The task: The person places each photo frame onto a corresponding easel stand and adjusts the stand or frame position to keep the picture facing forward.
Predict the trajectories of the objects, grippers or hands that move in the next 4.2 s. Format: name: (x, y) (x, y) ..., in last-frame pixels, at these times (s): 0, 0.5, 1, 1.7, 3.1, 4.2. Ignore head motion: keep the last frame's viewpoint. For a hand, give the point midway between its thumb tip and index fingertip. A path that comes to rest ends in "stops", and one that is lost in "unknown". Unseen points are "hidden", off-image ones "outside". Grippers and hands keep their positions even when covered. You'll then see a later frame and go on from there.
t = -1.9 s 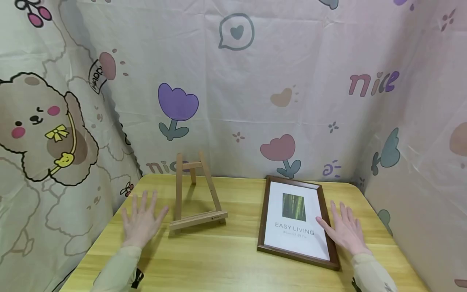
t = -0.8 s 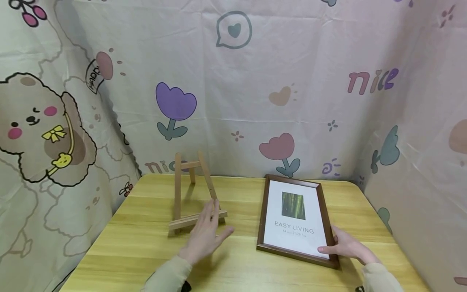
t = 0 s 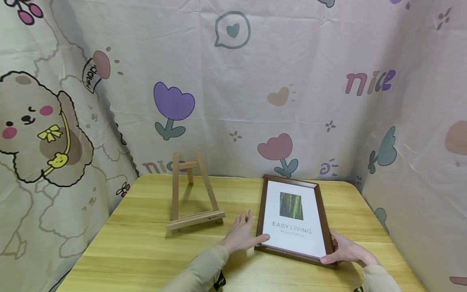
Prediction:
brown wooden photo frame: (293, 218) (293, 218) (293, 218) (293, 219) (291, 211) (289, 198)
left hand: (255, 225) (258, 230) (261, 235) (262, 237) (262, 231) (255, 224)
right hand: (320, 247) (322, 250) (321, 250) (321, 248) (320, 245) (318, 237)

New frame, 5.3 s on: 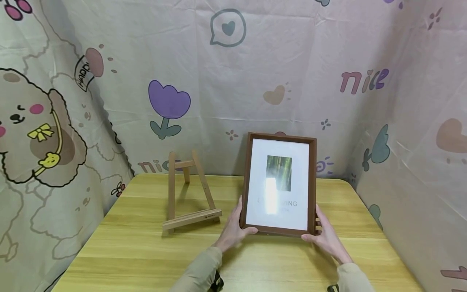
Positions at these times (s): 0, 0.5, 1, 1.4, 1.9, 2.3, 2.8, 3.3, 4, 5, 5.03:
brown wooden photo frame: (279, 185) (273, 178) (265, 172) (257, 168) (247, 166) (237, 165) (225, 164) (211, 165) (195, 166) (181, 168) (181, 168)
left hand: (244, 214) (238, 209) (231, 205) (223, 203) (212, 201) (203, 201) (192, 202) (179, 204) (165, 206) (152, 209) (152, 209)
right hand: (305, 220) (299, 214) (292, 207) (283, 203) (273, 198) (266, 196) (255, 194) (242, 193) (228, 192) (215, 192) (215, 192)

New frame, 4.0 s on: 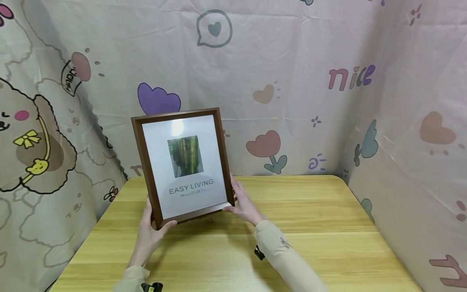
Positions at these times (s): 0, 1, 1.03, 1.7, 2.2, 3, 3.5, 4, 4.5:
brown wooden photo frame: (186, 167) (172, 170) stops
left hand: (157, 209) (144, 212) (144, 212) (143, 213) (143, 212) (145, 211) (148, 214) stops
right hand: (220, 192) (208, 192) (208, 192) (206, 195) (207, 195) (206, 197) (207, 201) stops

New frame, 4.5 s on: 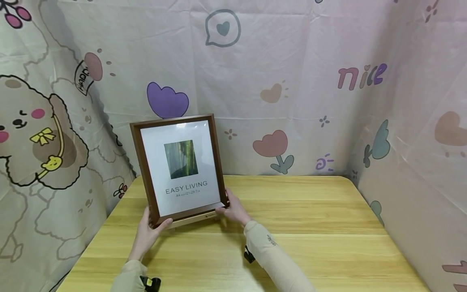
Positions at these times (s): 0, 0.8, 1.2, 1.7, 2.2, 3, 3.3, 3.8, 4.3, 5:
brown wooden photo frame: (182, 170) (182, 170) (182, 171) (183, 171) (183, 171) (183, 170) (186, 169) (192, 169) (201, 168) (211, 167)
small light wooden easel: (193, 219) (193, 219) (193, 219) (193, 219) (193, 219) (194, 219) (196, 219) (201, 218) (208, 217) (216, 216)
left hand: (157, 211) (158, 213) (157, 213) (158, 213) (158, 213) (158, 212) (161, 212) (164, 210) (170, 209) (179, 207)
right hand: (213, 199) (212, 202) (213, 200) (215, 199) (213, 200) (213, 201) (216, 200) (220, 201) (228, 200) (239, 200)

